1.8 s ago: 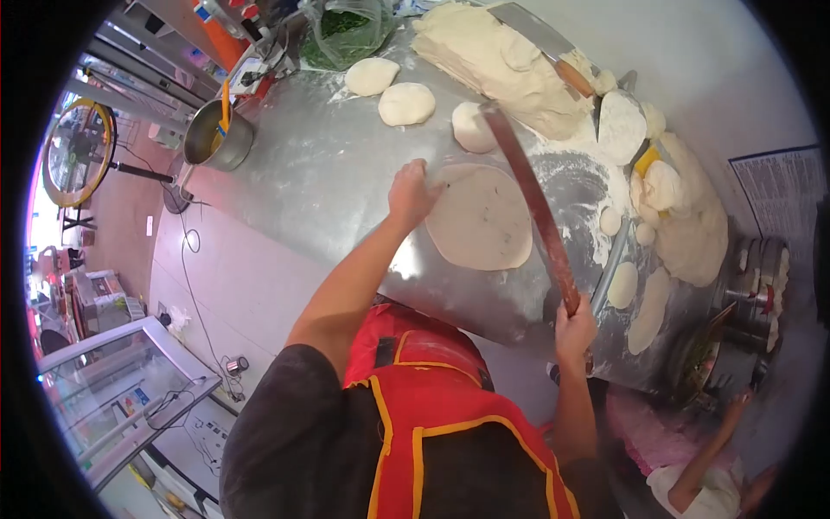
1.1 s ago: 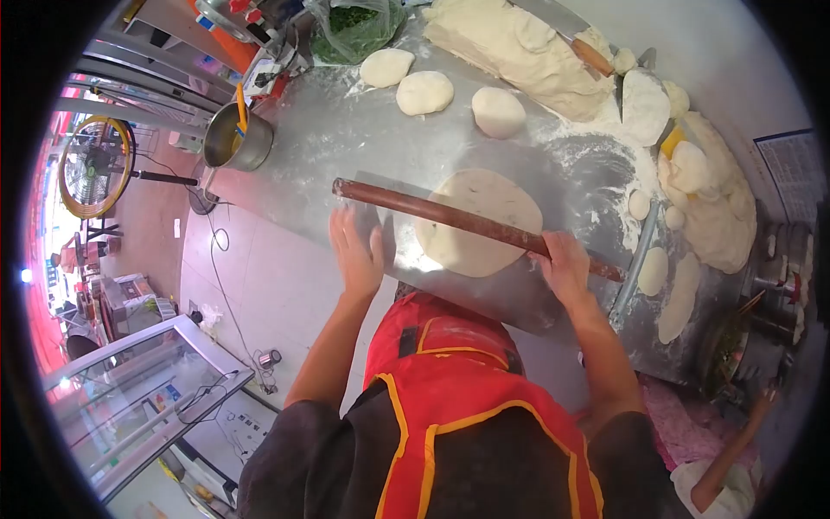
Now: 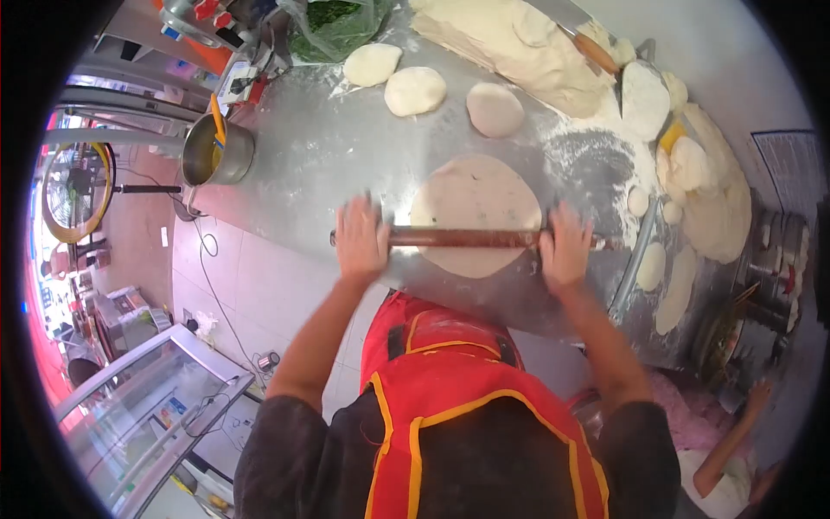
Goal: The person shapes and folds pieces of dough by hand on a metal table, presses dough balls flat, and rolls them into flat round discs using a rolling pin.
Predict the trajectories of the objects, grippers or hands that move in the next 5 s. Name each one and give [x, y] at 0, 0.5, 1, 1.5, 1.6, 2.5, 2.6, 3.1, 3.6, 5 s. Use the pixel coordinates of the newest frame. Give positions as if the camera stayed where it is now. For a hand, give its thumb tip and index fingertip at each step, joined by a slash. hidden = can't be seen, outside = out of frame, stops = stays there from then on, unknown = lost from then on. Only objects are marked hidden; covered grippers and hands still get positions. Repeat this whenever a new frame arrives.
long wooden rolling pin: [469, 239] [470, 277] [369, 237] [446, 279] [446, 272] [452, 284] [453, 288] [532, 261] [485, 267] [469, 218]
left hand: [390, 227]/[370, 198] [371, 308]/[366, 294] [332, 328]/[323, 331] [368, 337]/[357, 331] [365, 335]/[352, 329] [381, 329]/[369, 327] [362, 314]/[356, 310] [574, 227]/[575, 192] [524, 236]/[536, 197] [387, 216]/[363, 187]
right hand: [542, 237]/[557, 205] [539, 270]/[535, 250] [333, 180]/[320, 148] [494, 252]/[497, 221] [480, 235]/[482, 205] [501, 266]/[502, 236] [528, 279]/[528, 262] [540, 355]/[550, 346] [496, 363]/[509, 362] [537, 215]/[550, 183]

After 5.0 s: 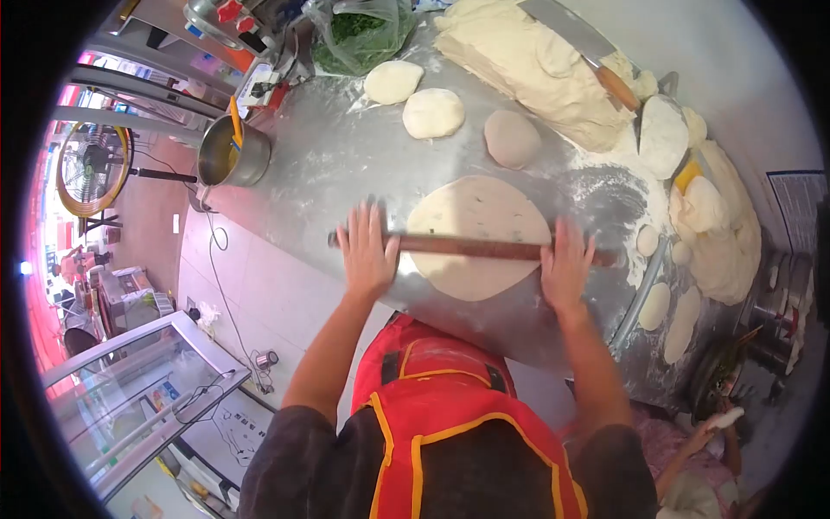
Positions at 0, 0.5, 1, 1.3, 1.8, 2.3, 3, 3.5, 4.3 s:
long wooden rolling pin: [476, 248] [461, 236] [455, 303] [423, 302] [355, 272] [445, 243] [468, 171] [452, 283] [314, 199]
left hand: [396, 238]/[374, 207] [390, 233]/[380, 198] [381, 301]/[373, 271] [357, 358]/[350, 350] [338, 359]/[332, 355] [366, 254]/[365, 233] [405, 126]/[397, 97] [395, 275]/[387, 238] [306, 298]/[294, 289]
right hand: [544, 250]/[560, 219] [531, 256]/[550, 225] [532, 319]/[537, 296] [481, 276]/[474, 252] [383, 223]/[373, 189] [560, 256]/[563, 228] [552, 160]/[566, 132] [523, 304]/[538, 276] [534, 242]/[541, 239]

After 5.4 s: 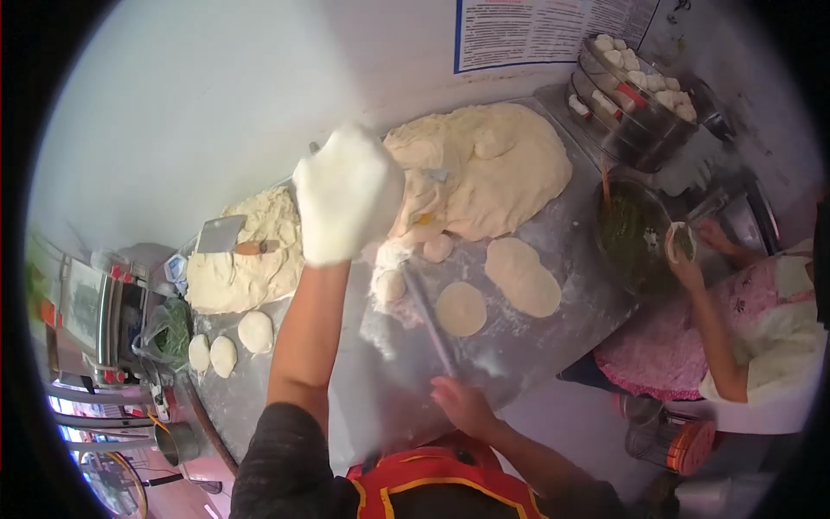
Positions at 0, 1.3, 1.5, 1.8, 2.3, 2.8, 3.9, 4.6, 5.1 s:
long wooden rolling pin: [211, 435] [211, 435] [211, 435] [211, 435] [211, 435] [211, 435] [221, 442] [285, 427] [261, 369]
round piece of dough: [255, 332] [255, 332] [258, 331] [255, 344] [298, 353] [303, 380] [317, 340] [287, 411] [287, 411]
left hand: [367, 177]/[360, 161] [250, 330]/[235, 318] [257, 331]/[243, 318] [252, 343]/[245, 340] [299, 358]/[284, 341] [300, 383]/[288, 369] [261, 488]/[257, 489] [276, 448]/[255, 437] [217, 359]/[197, 352]
right hand: [436, 393]/[437, 379] [303, 309]/[304, 285] [304, 318]/[307, 292] [321, 404]/[307, 381] [300, 345]/[298, 326] [299, 371]/[299, 355] [307, 353]/[305, 329] [341, 388]/[324, 372] [283, 295]/[287, 286]

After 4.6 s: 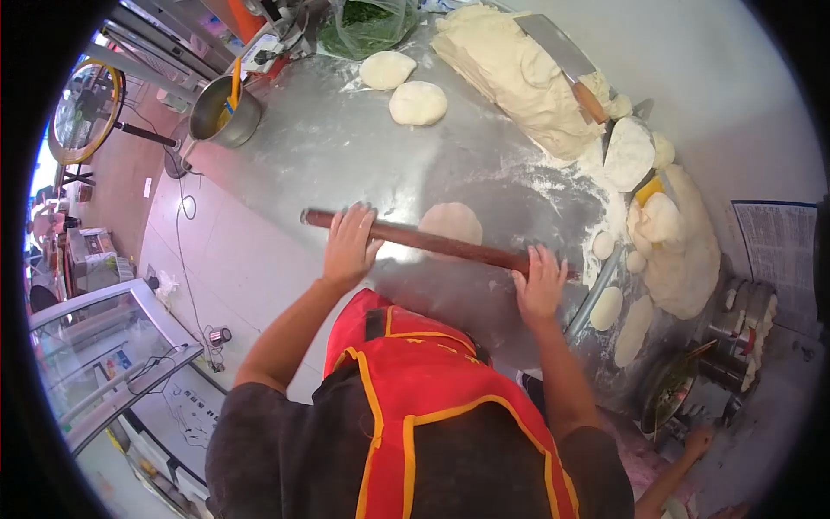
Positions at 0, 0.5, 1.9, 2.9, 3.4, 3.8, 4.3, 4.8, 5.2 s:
long wooden rolling pin: [441, 245] [455, 160] [422, 270] [458, 230] [435, 278] [437, 273] [480, 196] [461, 245] [442, 281]
round piece of dough: [451, 231] [451, 231] [421, 218] [471, 222] [439, 236] [456, 232] [475, 225] [475, 225] [425, 229]
left hand: [383, 243]/[374, 212] [423, 104]/[407, 72] [376, 273]/[382, 260] [406, 217]/[403, 180] [388, 285]/[391, 268] [389, 277]/[392, 261] [455, 142]/[450, 107] [391, 235]/[403, 211] [390, 287]/[395, 270]
right hand: [523, 271]/[535, 250] [549, 149]/[557, 149] [420, 198]/[423, 181] [520, 263]/[542, 242] [418, 222]/[419, 213] [480, 220]/[491, 223] [559, 194]/[579, 176] [517, 234]/[536, 219] [393, 222]/[387, 206]

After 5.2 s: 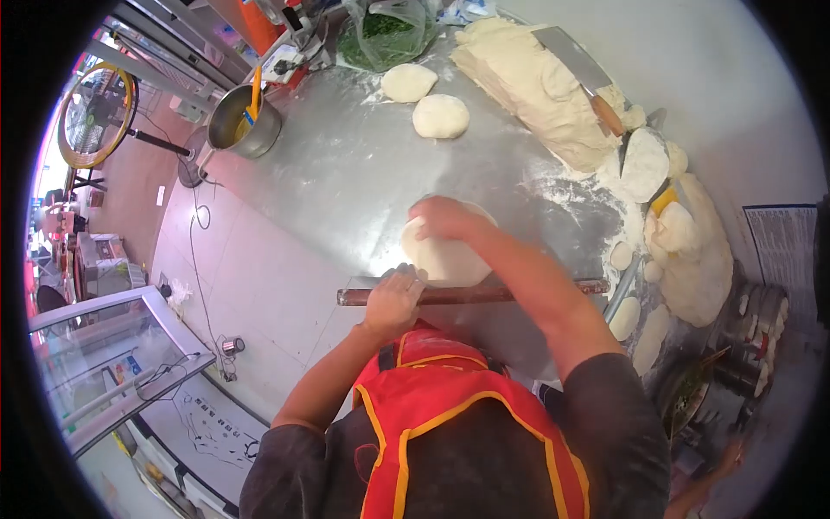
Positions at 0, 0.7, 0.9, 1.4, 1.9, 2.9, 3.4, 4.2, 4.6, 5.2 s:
long wooden rolling pin: [472, 295] [483, 244] [502, 201] [486, 254] [460, 295] [407, 213] [468, 264] [465, 279] [473, 278] [501, 310]
round piece of dough: [450, 243] [500, 235] [500, 235] [500, 235] [500, 235] [494, 230] [523, 258] stops
left hand: [416, 301]/[421, 283] [450, 210]/[446, 176] [479, 134]/[475, 102] [439, 215]/[431, 183] [372, 327]/[370, 307] [351, 303]/[342, 302] [394, 309]/[387, 302] [379, 323]/[364, 316] [379, 325]/[365, 316] [415, 350]/[400, 342]
right hand: [418, 235]/[412, 220] [558, 242]/[578, 222] [582, 179]/[605, 164] [559, 258]/[581, 238] [530, 295]/[535, 267] [518, 217]/[530, 211] [562, 313]/[566, 311] [508, 256]/[517, 227] [516, 263]/[527, 232] [545, 299]/[559, 275]

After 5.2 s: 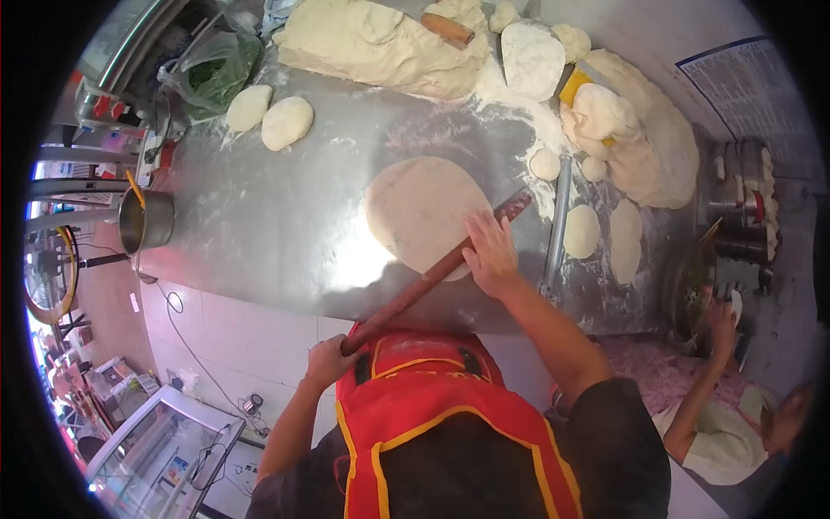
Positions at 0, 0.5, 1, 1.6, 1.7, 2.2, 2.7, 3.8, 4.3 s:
long wooden rolling pin: [428, 280] [426, 272] [463, 255] [394, 270] [376, 271] [276, 237] [260, 220] stops
round piece of dough: [429, 217] [429, 217] [429, 217] [429, 217] [429, 217] [431, 209] [345, 207] [398, 164] [371, 217]
left hand: [361, 353]/[346, 350] [398, 262]/[397, 225] [469, 214]/[470, 173] [365, 248]/[362, 212] [333, 255]/[326, 219] [252, 293]/[242, 281] [320, 246]/[316, 235] [368, 153]/[346, 140] [322, 254]/[315, 247]
right hand: [465, 251]/[468, 219] [493, 343]/[503, 326] [506, 353]/[516, 338] [445, 352]/[456, 343] [436, 348]/[447, 337] [469, 227]/[494, 221] [308, 266]/[309, 261] [430, 179]/[429, 174] [375, 189]/[390, 153]

